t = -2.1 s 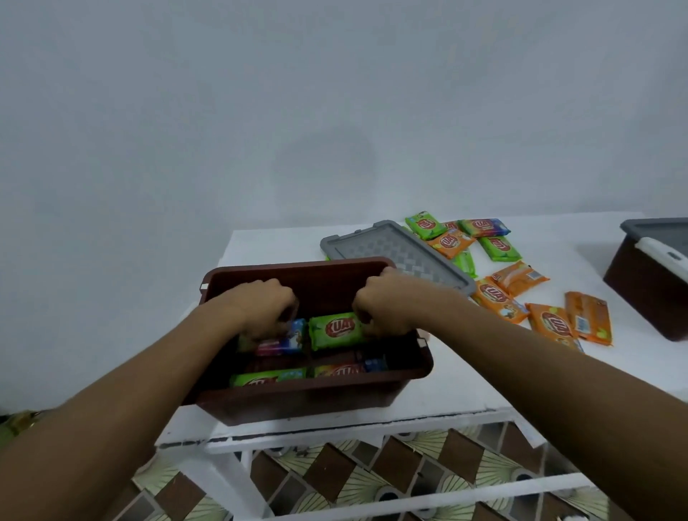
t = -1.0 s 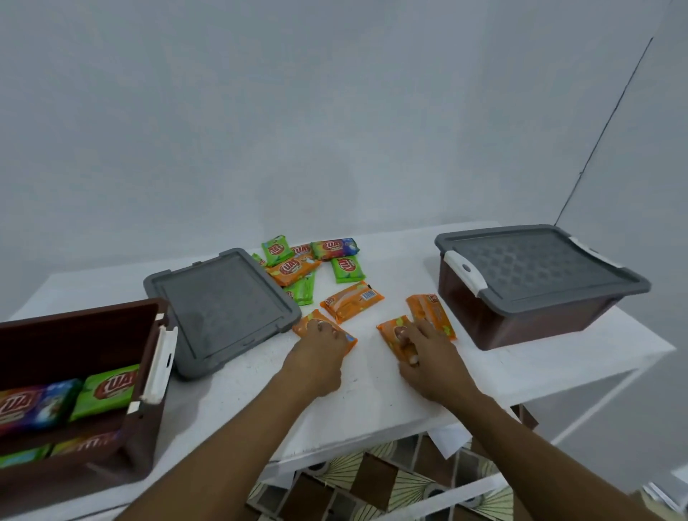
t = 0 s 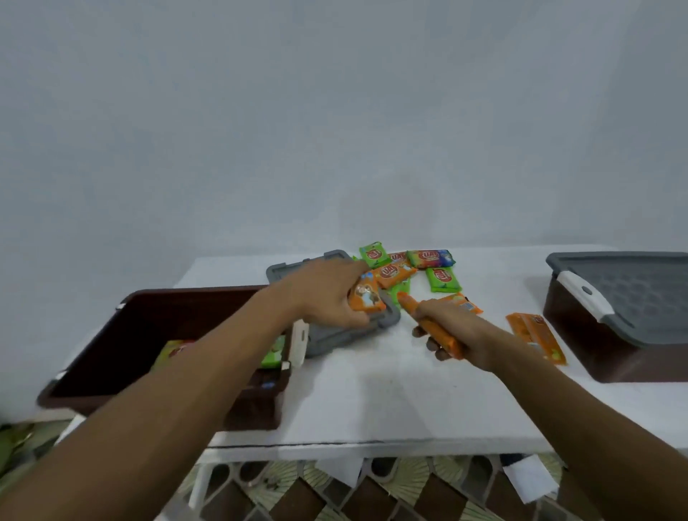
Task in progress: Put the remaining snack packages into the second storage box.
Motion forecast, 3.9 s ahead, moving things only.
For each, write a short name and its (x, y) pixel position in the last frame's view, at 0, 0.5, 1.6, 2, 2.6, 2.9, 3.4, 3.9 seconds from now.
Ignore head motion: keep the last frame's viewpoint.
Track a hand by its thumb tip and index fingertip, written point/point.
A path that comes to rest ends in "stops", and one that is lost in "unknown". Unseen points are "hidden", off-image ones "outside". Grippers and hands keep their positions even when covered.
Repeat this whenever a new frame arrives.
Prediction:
orange snack packet: (365, 294) (190, 333) (191, 354) stops
orange snack packet: (431, 325) (247, 306) (238, 348) stops
orange snack packet: (460, 304) (460, 304) (460, 304) (460, 304) (449, 310) (442, 313) (432, 326) (438, 327)
orange snack packet: (536, 337) (536, 337) (536, 337) (536, 337) (521, 333) (509, 335) (501, 347) (492, 348)
left hand: (372, 317)/(367, 283) (180, 359)/(190, 315) (176, 368)/(186, 333) (259, 308)/(251, 307) (444, 341)/(444, 316) (451, 339)/(440, 313) (421, 308)/(425, 314) (446, 339)/(439, 306)
right hand: (411, 312)/(413, 320) (221, 307)/(248, 281) (245, 339)/(251, 330) (326, 301)/(323, 299) (498, 359)/(506, 341) (509, 356)/(514, 333) (543, 342)/(529, 335) (502, 357)/(510, 333)

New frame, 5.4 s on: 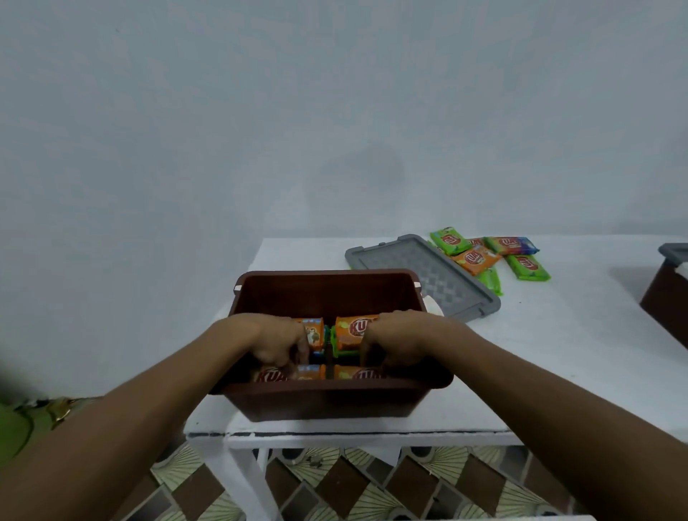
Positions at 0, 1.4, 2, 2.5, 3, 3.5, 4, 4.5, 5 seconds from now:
orange snack packet: (475, 258) (484, 255) (508, 275) (505, 247) (363, 279) (305, 330) stops
green snack packet: (527, 266) (532, 269) (570, 316) (556, 311) (434, 259) (371, 319) (357, 326) (370, 325) (370, 325)
left hand: (296, 373)/(306, 370) (503, 287)/(490, 255) (520, 291)/(510, 250) (523, 270)/(507, 232) (378, 301)/(376, 262) (303, 345)/(308, 315) (302, 345)/(312, 306) (416, 267)/(408, 261) (513, 272)/(493, 262)
right hand: (382, 361)/(361, 356) (554, 294)/(541, 271) (582, 324)/(556, 299) (548, 319)/(566, 297) (420, 284)/(434, 243) (377, 332)/(369, 291) (368, 339)/(371, 307) (481, 274)/(480, 275) (534, 269)/(525, 242)

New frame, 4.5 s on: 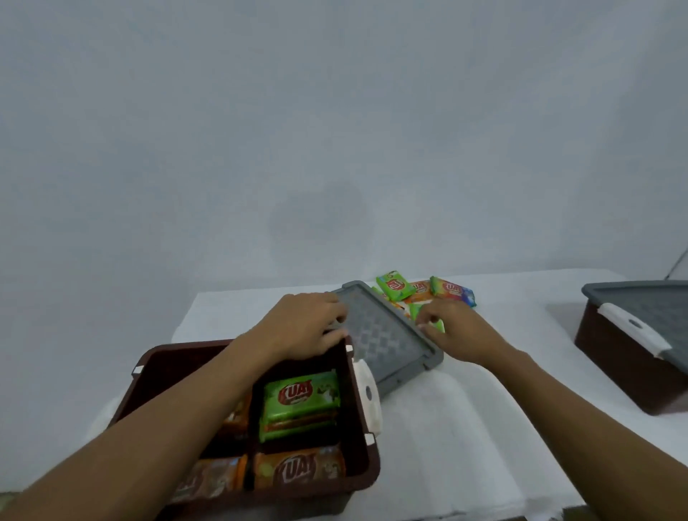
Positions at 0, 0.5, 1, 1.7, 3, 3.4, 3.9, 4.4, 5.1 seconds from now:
gray plastic lid: (378, 333) (378, 333) (378, 333) (378, 333) (378, 333) (378, 333) (378, 333) (369, 331) (457, 365)
green snack packet: (428, 316) (435, 321) (441, 305) (382, 310) (198, 461) (200, 476) (201, 483) stops
rainbow snack packet: (453, 291) (451, 289) (474, 317) (454, 319) (299, 449) (306, 458) (319, 466) stops
left hand: (348, 328)/(341, 320) (454, 319)/(436, 308) (454, 313)/(445, 298) (404, 286)/(403, 287) (204, 450)/(216, 450) (208, 462)/(218, 463) (262, 392)/(261, 388) (331, 308)/(329, 311) (390, 319)/(390, 322)
right hand: (419, 327)/(419, 328) (476, 312)/(465, 284) (486, 326)/(492, 307) (458, 304)/(454, 302) (302, 442)/(290, 426) (317, 445)/(305, 434) (316, 375)/(307, 379) (407, 352)/(415, 323) (443, 350)/(439, 323)

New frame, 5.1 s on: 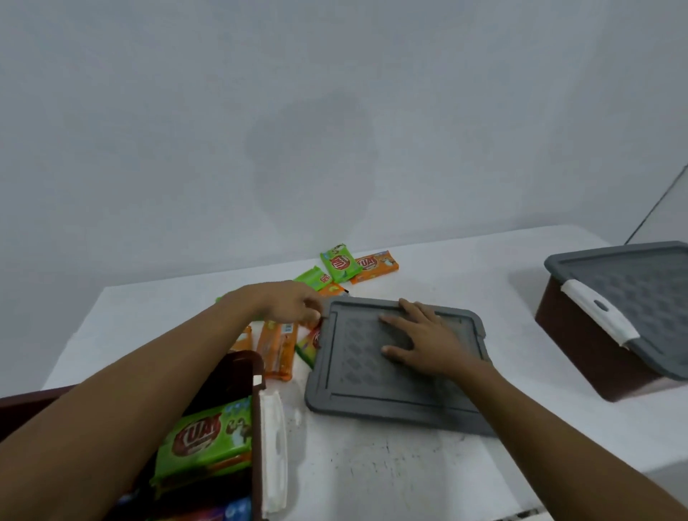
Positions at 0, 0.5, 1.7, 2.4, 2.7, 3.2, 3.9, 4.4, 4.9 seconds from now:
gray plastic lid: (398, 363) (437, 358) (450, 379) stops
orange snack packet: (277, 349) (276, 350) (258, 297) (187, 298) (125, 343) (59, 471) (78, 465) (74, 470) (58, 466)
orange snack packet: (331, 291) (331, 291) (310, 304) (273, 278) (170, 347) (167, 447) (172, 447) (188, 438) (206, 425)
left hand: (318, 316)/(322, 318) (302, 352)/(286, 317) (271, 282)/(278, 292) (198, 272)/(206, 283) (146, 336)/(164, 318) (96, 455)/(103, 448) (79, 500)/(99, 429) (83, 509)/(75, 447) (210, 323)/(209, 319)
right hand: (383, 347)/(382, 312) (390, 336)/(396, 301) (316, 329)/(309, 292) (270, 257)/(275, 277) (172, 341)/(200, 320) (163, 414)/(184, 404) (161, 466)/(173, 412) (171, 475)/(186, 409) (316, 309)/(301, 316)

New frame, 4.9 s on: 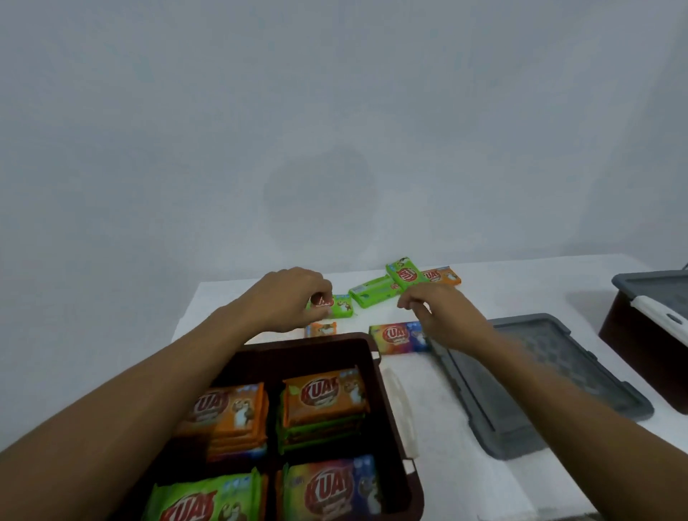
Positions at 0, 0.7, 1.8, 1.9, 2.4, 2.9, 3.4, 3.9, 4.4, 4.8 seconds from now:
rainbow snack packet: (399, 337) (399, 337) (396, 315) (391, 303) (306, 282) (238, 398) (219, 479) (218, 499) (246, 495) (246, 495)
green snack packet: (406, 274) (406, 274) (434, 284) (437, 281) (386, 265) (333, 443) (323, 471) (344, 477) (375, 479) (375, 479)
left hand: (331, 306)/(327, 303) (399, 295)/(403, 279) (400, 326)/(402, 307) (397, 311)/(397, 297) (326, 271)/(321, 269) (267, 392)/(268, 381) (245, 477)/(253, 459) (243, 509)/(250, 480) (284, 449)/(287, 421) (296, 421)/(287, 402)
right hand: (415, 302)/(400, 308) (449, 291)/(441, 268) (440, 288)/(432, 279) (439, 281)/(432, 278) (386, 260)/(393, 243) (337, 422)/(324, 409) (323, 494)/(309, 449) (349, 454)/(334, 455) (352, 418)/(345, 418) (353, 407)/(339, 387)

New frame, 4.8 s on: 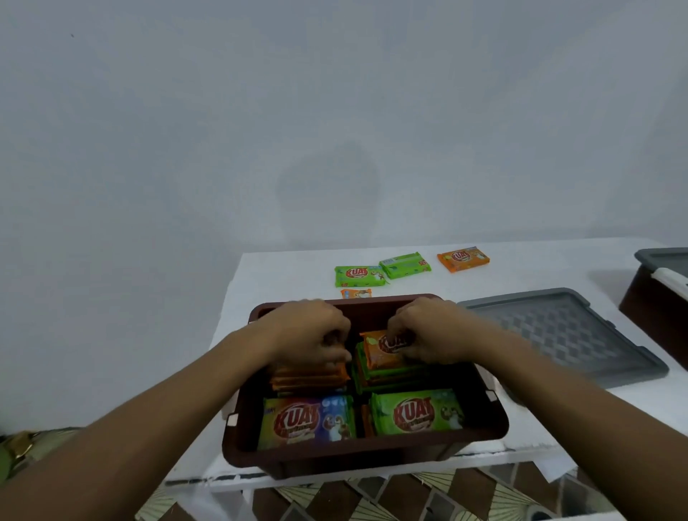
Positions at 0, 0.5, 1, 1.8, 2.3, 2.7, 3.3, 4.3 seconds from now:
orange snack packet: (356, 293) (356, 293) (365, 306) (363, 269) (314, 278) (326, 348) (319, 346) (318, 346)
orange snack packet: (463, 259) (463, 259) (459, 259) (447, 252) (398, 285) (391, 340) stops
left hand: (350, 356)/(340, 343) (369, 271)/(356, 270) (386, 308)/(379, 279) (367, 269)/(365, 262) (337, 297)/(325, 255) (345, 370)/(346, 330) (328, 380)/(337, 321) (325, 374)/(333, 316)
right hand: (396, 349)/(383, 335) (466, 265)/(453, 269) (478, 268)/(462, 244) (435, 257)/(436, 248) (398, 312)/(393, 274) (395, 363)/(391, 322) (397, 368)/(387, 327) (392, 370)/(383, 318)

